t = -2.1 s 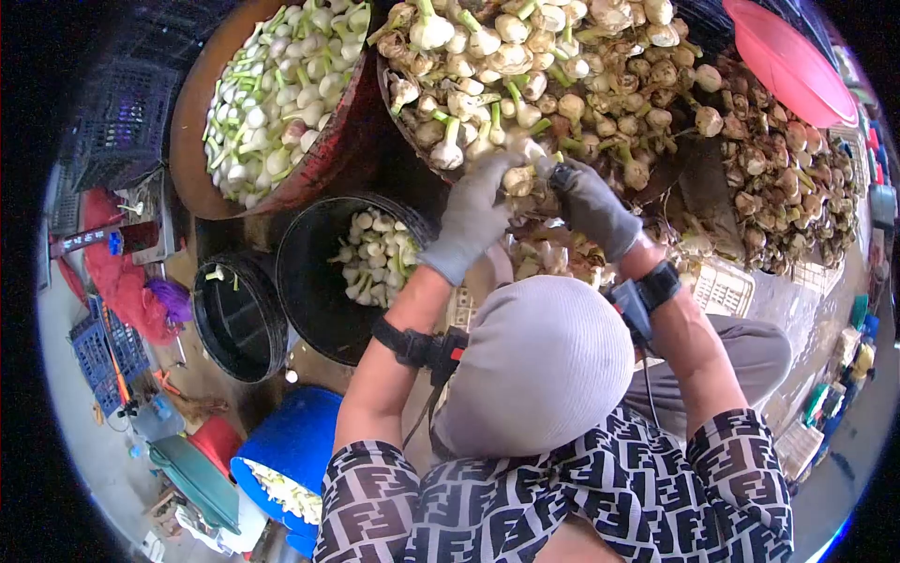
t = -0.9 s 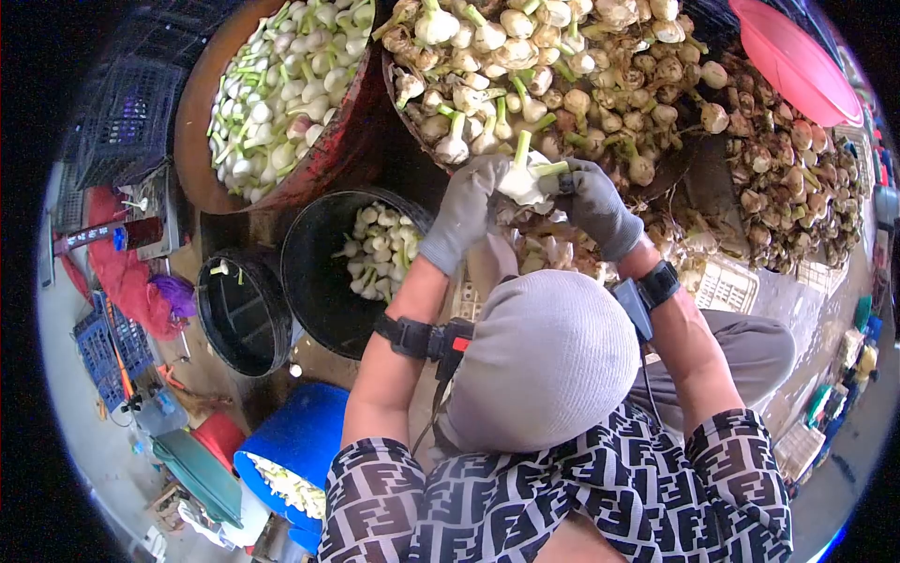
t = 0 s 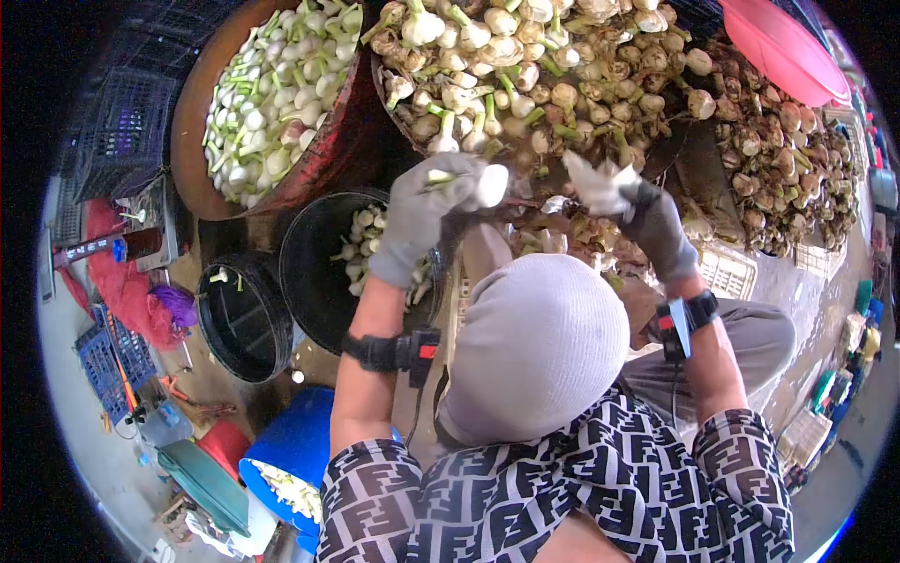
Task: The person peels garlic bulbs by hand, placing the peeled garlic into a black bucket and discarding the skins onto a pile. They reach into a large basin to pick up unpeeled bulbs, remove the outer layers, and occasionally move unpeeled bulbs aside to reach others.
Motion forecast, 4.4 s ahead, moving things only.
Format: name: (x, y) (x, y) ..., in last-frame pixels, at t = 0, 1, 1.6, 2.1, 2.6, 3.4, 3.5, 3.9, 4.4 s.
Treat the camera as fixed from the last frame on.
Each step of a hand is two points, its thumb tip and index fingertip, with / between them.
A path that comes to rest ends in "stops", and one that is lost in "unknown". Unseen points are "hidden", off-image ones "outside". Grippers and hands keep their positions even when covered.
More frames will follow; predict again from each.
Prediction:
garlic bulb with green stem: hidden (517, 168) (517, 170) (502, 158) (501, 172) (511, 168) (511, 169) (479, 156) (510, 169)
left hand: (472, 180)/(473, 170) (483, 178)/(472, 147) (541, 196)/(506, 147) (500, 152)/(510, 152) (486, 154)/(518, 163) (505, 142)/(505, 153) (498, 141)/(515, 148) (459, 142)/(478, 136) (521, 191)/(504, 144)
right hand: (607, 204)/(605, 195) (559, 172)/(533, 155) (539, 162)/(540, 165) (537, 167)/(531, 148) (549, 166)/(537, 150) (513, 178)/(505, 171) (516, 180)/(506, 171) (576, 166)/(569, 157) (523, 160)/(522, 164)

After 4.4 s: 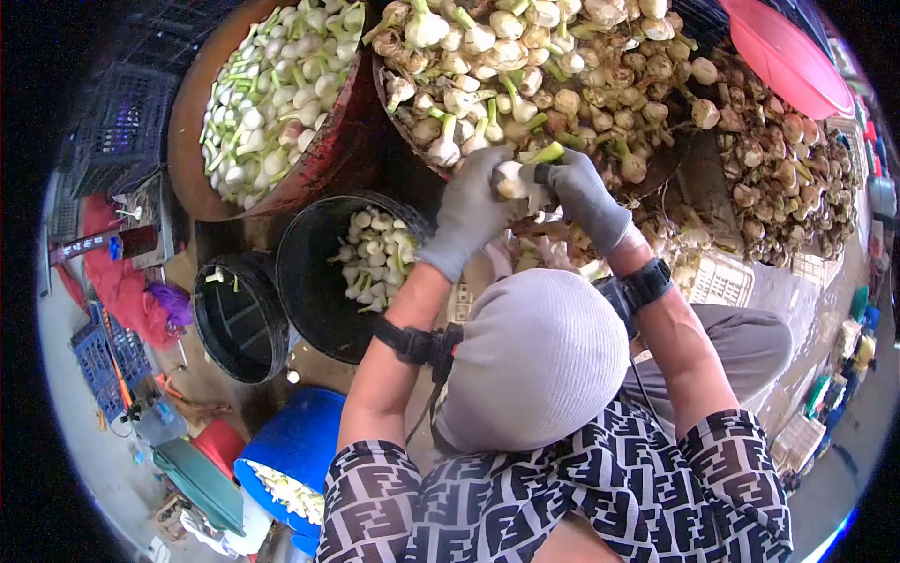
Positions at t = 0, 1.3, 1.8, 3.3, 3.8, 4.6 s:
garlic bulb with green stem: (513, 179) (505, 181) (511, 180) (453, 122) hidden hidden
left hand: (524, 202)/(508, 153) (497, 165)/(484, 162) (508, 174)/(500, 163) (428, 129)/(429, 109) (344, 130)/(366, 116) (526, 200)/(509, 143)
right hand: (527, 170)/(525, 174) (545, 192)/(538, 180) (563, 204)/(551, 175) (485, 143)/(480, 141) (504, 152)/(498, 145) (522, 155)/(521, 160)

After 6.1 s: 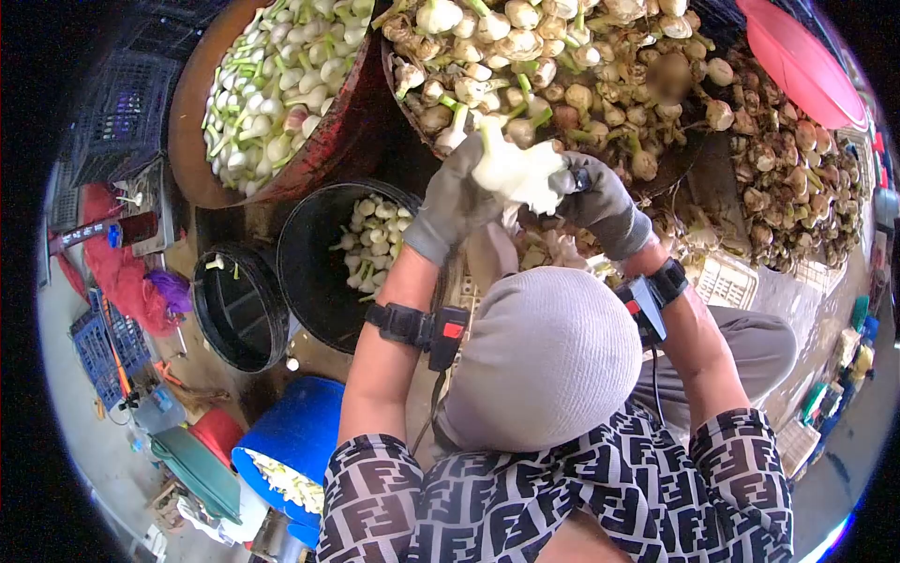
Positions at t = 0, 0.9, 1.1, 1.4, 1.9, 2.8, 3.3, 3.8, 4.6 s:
garlic bulb with green stem: (503, 167) (503, 162) (505, 166) (379, 65) hidden hidden hidden hidden hidden
garlic bulb with green stem: hidden (555, 153) (555, 153) (552, 152) (554, 160) (515, 172) (501, 161) (518, 164) hidden
left hand: (477, 137)/(501, 135) (482, 160)/(482, 152) (487, 161)/(485, 157) (360, 95)/(375, 93) (469, 136)/(463, 126) (528, 189)/(505, 142) (472, 130)/(494, 140) (500, 132)/(491, 132) (352, 130)/(367, 117)
right hand: (546, 195)/(536, 178) (650, 247)/(646, 225) (603, 226)/(598, 209) (566, 156)/(553, 140) (558, 166)/(554, 159) (545, 165)/(540, 162) (546, 182)/(541, 169) (578, 183)/(577, 178) (583, 136)/(576, 112)

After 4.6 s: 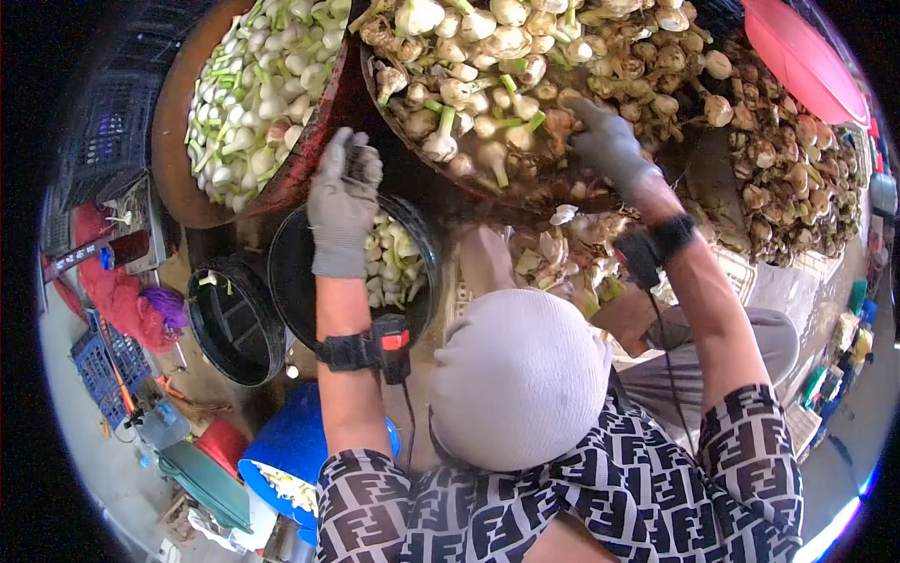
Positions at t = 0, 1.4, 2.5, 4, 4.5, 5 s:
garlic bulb with green stem: hidden (511, 169) (430, 144) hidden hidden hidden
left hand: (331, 147)/(346, 131) (496, 159)/(498, 149) (411, 144)/(424, 128) (513, 208)/(516, 158) (520, 206)/(521, 156) (522, 209)/(515, 161)
right hand: (576, 139)/(568, 113) (542, 182)/(536, 159) (615, 255)/(615, 247) (528, 168)/(521, 177) (536, 195)/(522, 181) (534, 178)/(531, 183)

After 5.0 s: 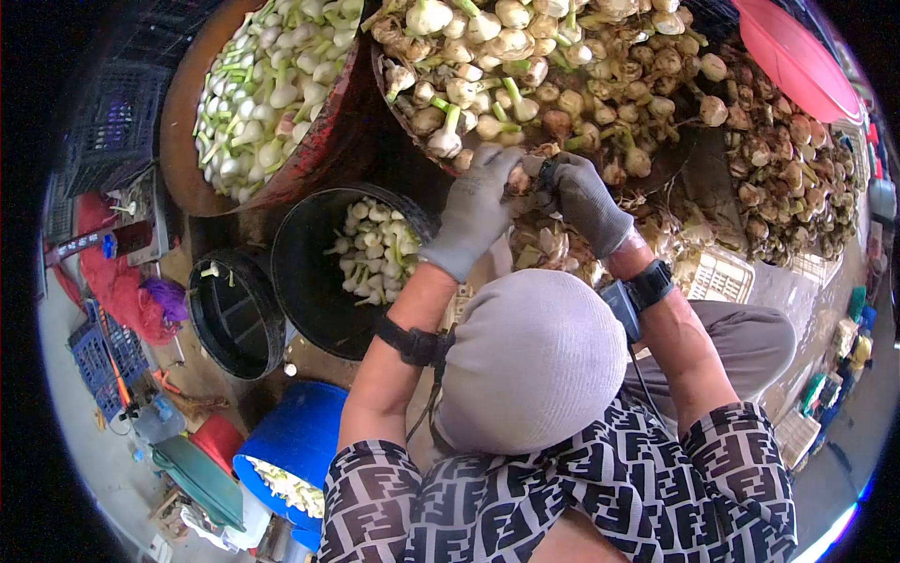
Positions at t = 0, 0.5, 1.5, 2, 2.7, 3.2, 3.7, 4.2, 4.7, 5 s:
small reddish garlic bulb: (519, 177) (514, 178) (498, 156) (483, 168) hidden hidden hidden hidden hidden hidden
garlic bulb with green stem: hidden hidden hidden hidden hidden (522, 154) (524, 177) (505, 163) (501, 168) (500, 175)
left hand: (524, 198)/(518, 152) (527, 198)/(516, 154) (481, 133)/(486, 139) (464, 148)/(489, 141) (402, 228)/(396, 223) (536, 184)/(507, 137) (520, 196)/(512, 137) (476, 137)/(508, 148) (468, 135)/(474, 140) (483, 158)/(492, 155)
right hand: (535, 169)/(532, 174) (534, 163)/(528, 163) (540, 174)/(528, 160) (590, 204)/(595, 182) (522, 165)/(505, 153) (538, 138)/(516, 149) (535, 165)/(539, 168) (533, 172)/(530, 154) (552, 178)/(541, 165) (601, 196)/(605, 183)

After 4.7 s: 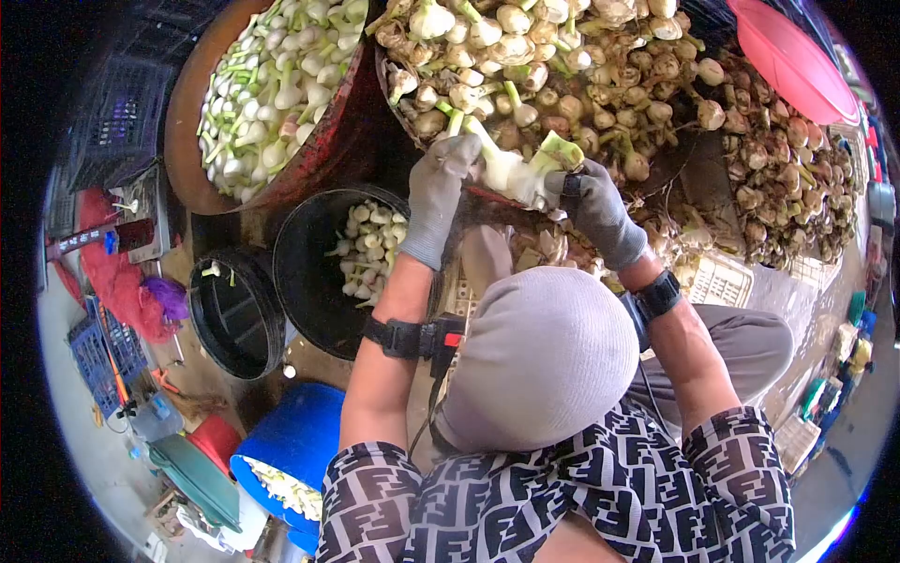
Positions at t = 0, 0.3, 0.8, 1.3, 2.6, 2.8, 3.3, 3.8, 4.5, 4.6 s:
garlic bulb with green stem: (501, 169) (500, 176) (494, 164) (407, 173) hidden hidden hidden hidden hidden hidden
garlic bulb with green stem: hidden hidden hidden (502, 159) (513, 179) (509, 183) (493, 170) (501, 175) hidden hidden
left hand: (469, 136)/(475, 142) (483, 158)/(492, 156) (450, 159)/(476, 150) (382, 169)/(391, 166) (523, 202)/(512, 151) (510, 175)/(515, 164) (469, 145)/(488, 142) (497, 163)/(480, 155) (391, 258)/(387, 256) (402, 243)/(395, 236)
right hand: (550, 179)/(539, 167) (598, 197)/(603, 185) (580, 232)/(583, 204) (532, 154)/(521, 152) (527, 170)/(531, 172) (533, 173)/(528, 164) (523, 181)/(517, 162) (523, 197)/(517, 174) (549, 141)/(545, 130) (533, 142)/(537, 136)

